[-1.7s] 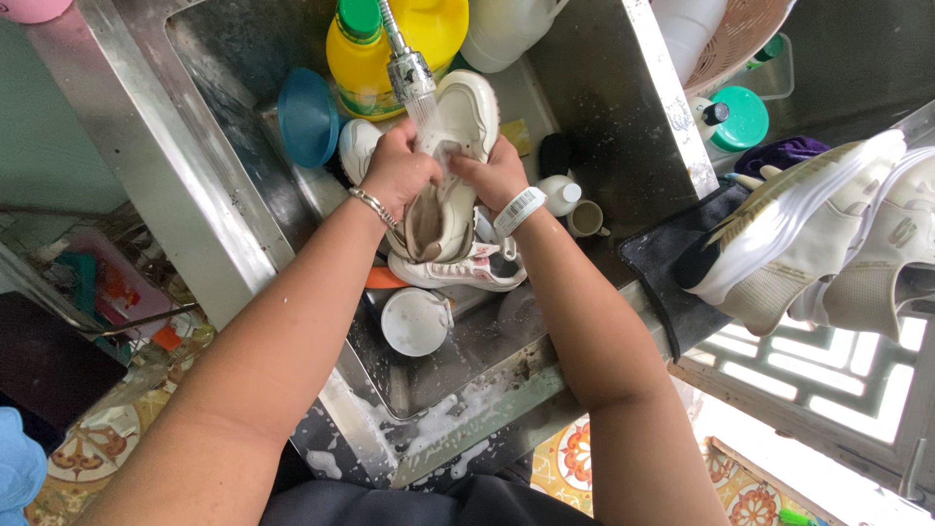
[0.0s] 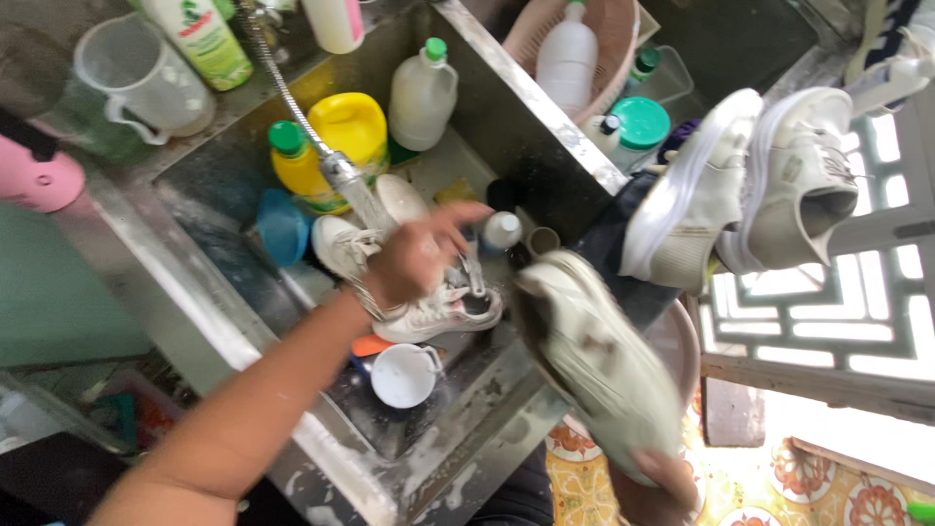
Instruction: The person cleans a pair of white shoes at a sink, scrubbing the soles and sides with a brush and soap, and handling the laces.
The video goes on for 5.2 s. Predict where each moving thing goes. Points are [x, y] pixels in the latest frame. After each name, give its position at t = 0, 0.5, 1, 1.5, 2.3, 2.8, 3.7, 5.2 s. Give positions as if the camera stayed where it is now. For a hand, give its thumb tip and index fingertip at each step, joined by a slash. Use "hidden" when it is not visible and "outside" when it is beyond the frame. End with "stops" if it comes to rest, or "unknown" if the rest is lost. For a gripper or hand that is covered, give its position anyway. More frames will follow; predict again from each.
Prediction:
white sneaker: [599, 358] [627, 417] [637, 389] hidden hidden hidden hidden hidden
white sneaker with brown N logo: [348, 251] [348, 251] [348, 251] [340, 276] [291, 387] [331, 325] [369, 309] outside
white scrub brush with blue bristles: [470, 263] [470, 263] [470, 263] [470, 263] [460, 232] [453, 221] [455, 220] [448, 473]
right hand: [599, 444]/[599, 398] [641, 446]/[634, 427] [636, 391]/[646, 393] [616, 391]/[623, 376] [460, 262]/[469, 250] [471, 244]/[475, 242] [410, 302]/[426, 266] [476, 503]/[467, 432]

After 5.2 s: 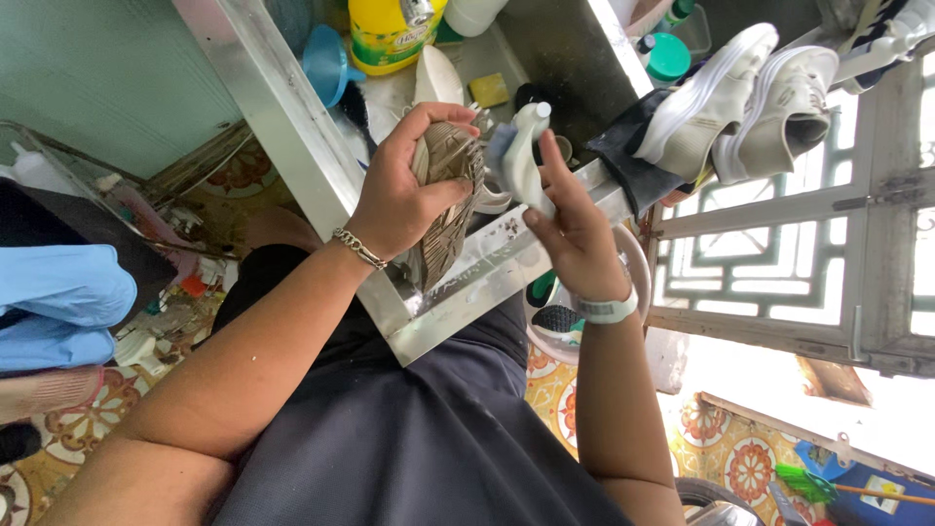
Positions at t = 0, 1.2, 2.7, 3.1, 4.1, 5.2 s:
white sneaker with brown N logo: [443, 197] [458, 222] [456, 203] [461, 204] [455, 182] [443, 194]
white scrub brush with blue bristles: [520, 161] [483, 168] [498, 177] [490, 187] [461, 204] [481, 206]
left hand: [469, 186]/[469, 120] [500, 209]/[496, 147] [446, 110]/[478, 133] [453, 115]/[480, 136] [465, 130]/[473, 130] [454, 135]/[450, 128]
right hand: [525, 210]/[539, 137] [501, 189]/[492, 147] [489, 211]/[504, 169] [479, 228]/[499, 182] [465, 240]/[488, 194] [467, 235]/[489, 194]

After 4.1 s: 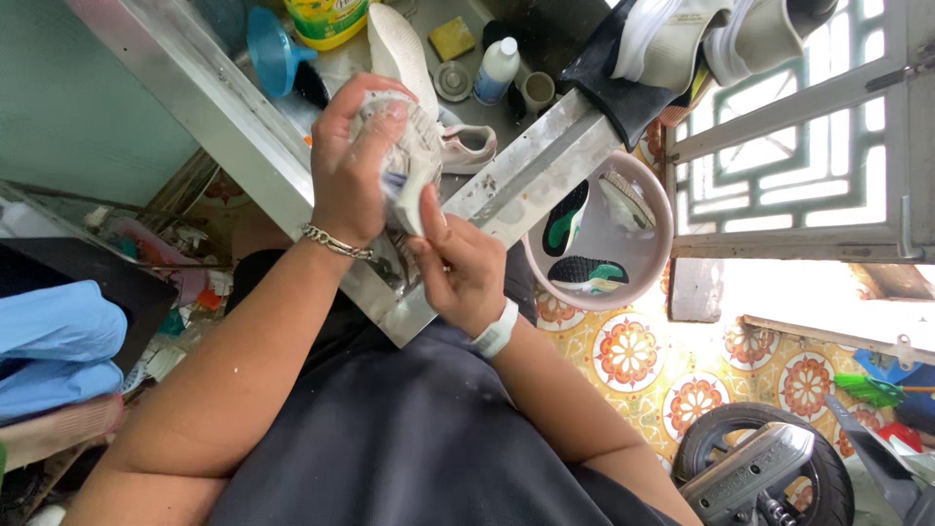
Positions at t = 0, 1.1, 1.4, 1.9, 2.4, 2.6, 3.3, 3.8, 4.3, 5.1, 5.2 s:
white sneaker with brown N logo: [400, 168] [392, 184] [349, 197] [316, 258] [335, 295] [337, 296] [345, 296] [353, 295] [360, 289] [333, 282] [331, 279]
white scrub brush with blue bristles: [412, 190] [437, 187] [417, 207] [370, 241] [424, 243] [371, 280] [404, 296] [413, 298] [480, 234] [412, 242] [415, 231]
left hand: [395, 111]/[408, 109] [387, 120]/[382, 112] [353, 159]/[330, 130] [315, 248]/[263, 231] [312, 311]/[259, 296] [312, 320]/[275, 277] [306, 324]/[284, 284] [318, 327]/[293, 287] [321, 318]/[300, 280] [314, 286]/[302, 247] [309, 283]/[296, 246]
right hand: [431, 224]/[441, 173] [434, 218]/[444, 172] [417, 235]/[421, 188] [405, 277]/[401, 230] [432, 276]/[426, 233] [421, 295]/[410, 254] [434, 321]/[423, 274] [446, 324]/[439, 277] [472, 277]/[478, 232] [435, 256]/[413, 209] [436, 237]/[420, 202]

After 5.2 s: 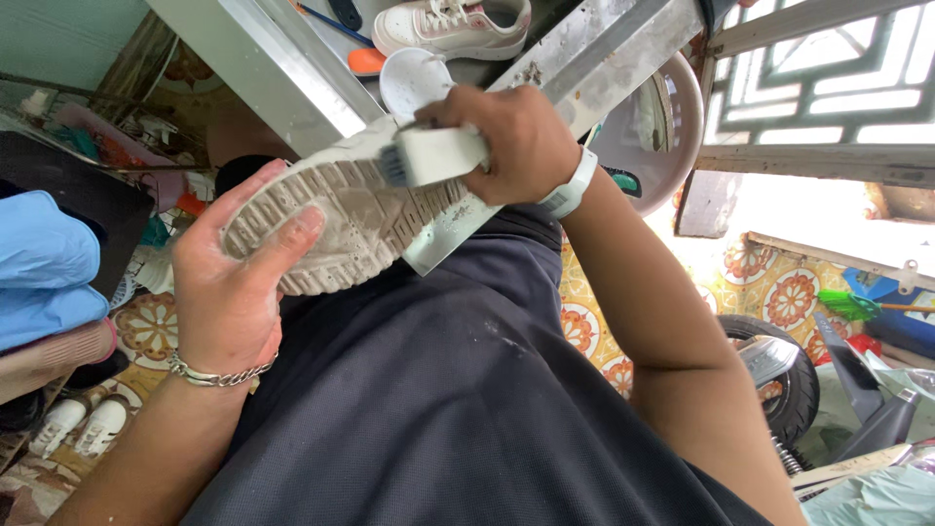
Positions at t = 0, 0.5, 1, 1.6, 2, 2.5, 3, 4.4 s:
white sneaker with brown N logo: [333, 212] [316, 185] [333, 190] [382, 166] [438, 119] [436, 111] [443, 137] [476, 141]
white scrub brush with blue bristles: [434, 156] [436, 100] [437, 57] [421, 158] [528, 68] [519, 17] [484, 49] [510, 78]
left hand: [306, 219]/[288, 168] [235, 234]/[235, 212] [267, 235]/[266, 191] [353, 228]/[324, 168] [396, 234]/[365, 151] outside outside/[466, 15] outside/[495, 40]
right hand: [458, 164]/[443, 119] [443, 84]/[442, 70] [452, 78]/[450, 59] [470, 198]/[448, 153] [476, 121]/[481, 92] [459, 138]/[479, 22] [494, 124]/[525, 36] [526, 156]/[545, 82]

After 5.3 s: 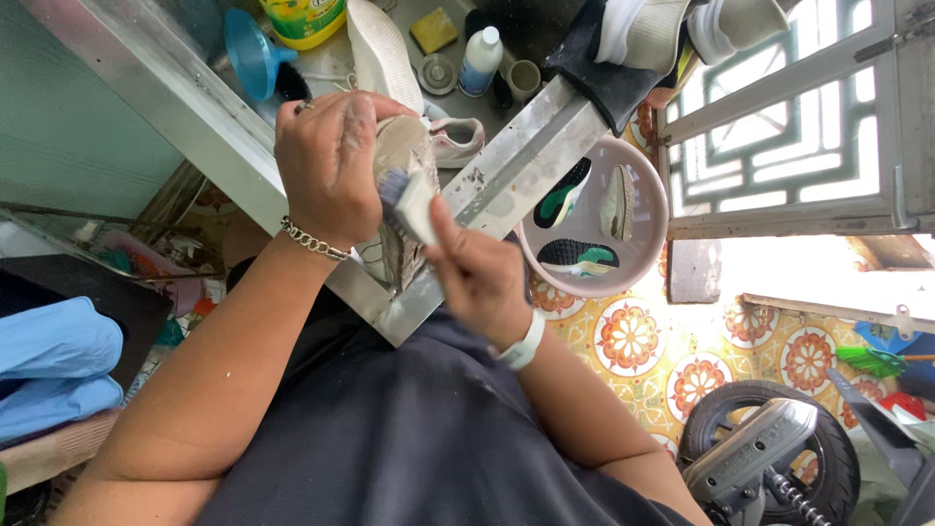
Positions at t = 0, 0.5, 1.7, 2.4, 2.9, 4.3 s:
white sneaker with brown N logo: [402, 197] [403, 195] [392, 173] [350, 183] [337, 223] [327, 313]
white scrub brush with blue bristles: [412, 205] [429, 178] [399, 210] [386, 238] [406, 200] [393, 282]
left hand: [365, 100]/[407, 124] [366, 102]/[407, 122] [388, 120]/[394, 105] [330, 149]/[333, 131] [303, 200]/[299, 177] [294, 353]/[257, 335]
right hand: [445, 231]/[453, 181] [450, 227]/[454, 179] [430, 240]/[436, 195] [413, 261]/[417, 216] [424, 263]/[425, 218] [419, 315]/[415, 267]

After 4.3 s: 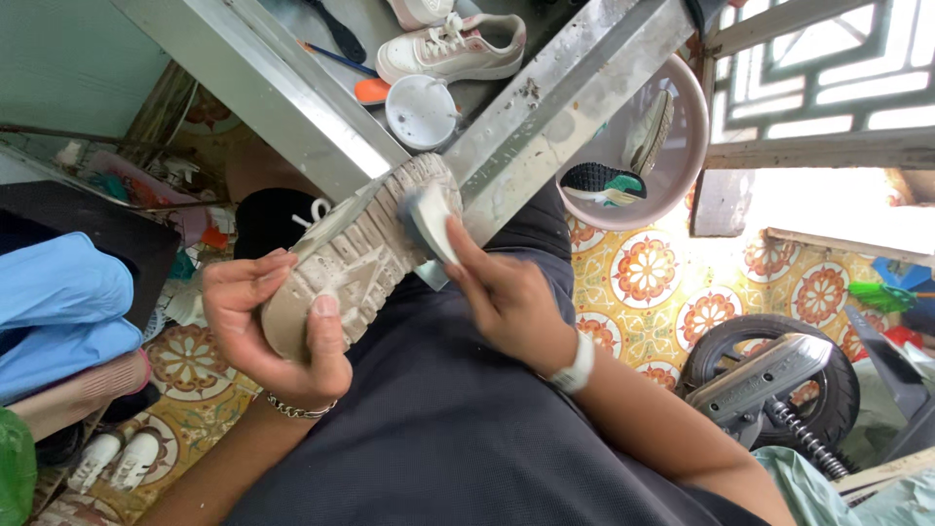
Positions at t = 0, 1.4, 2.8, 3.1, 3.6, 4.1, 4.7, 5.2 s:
white sneaker with brown N logo: [362, 256] [368, 150] [420, 141] [419, 143] [427, 138] [431, 137] [432, 135] [410, 162]
white scrub brush with blue bristles: [430, 222] hidden [492, 133] [491, 139] [464, 199] [449, 244] [449, 233] [488, 163]
left hand: [328, 300]/[285, 279] [379, 250]/[317, 181] [425, 232]/[425, 142] [426, 227]/[425, 135] [430, 229]/[432, 137] [437, 230]/[442, 137] [443, 230]/[441, 130] [403, 254]/[435, 158]
right hand: [457, 260]/[456, 206] [449, 106]/[445, 96] [500, 189]/[493, 143] [498, 197]/[488, 153] [496, 228]/[479, 185] [490, 254]/[474, 214] [493, 244]/[476, 207] [512, 203]/[503, 164]

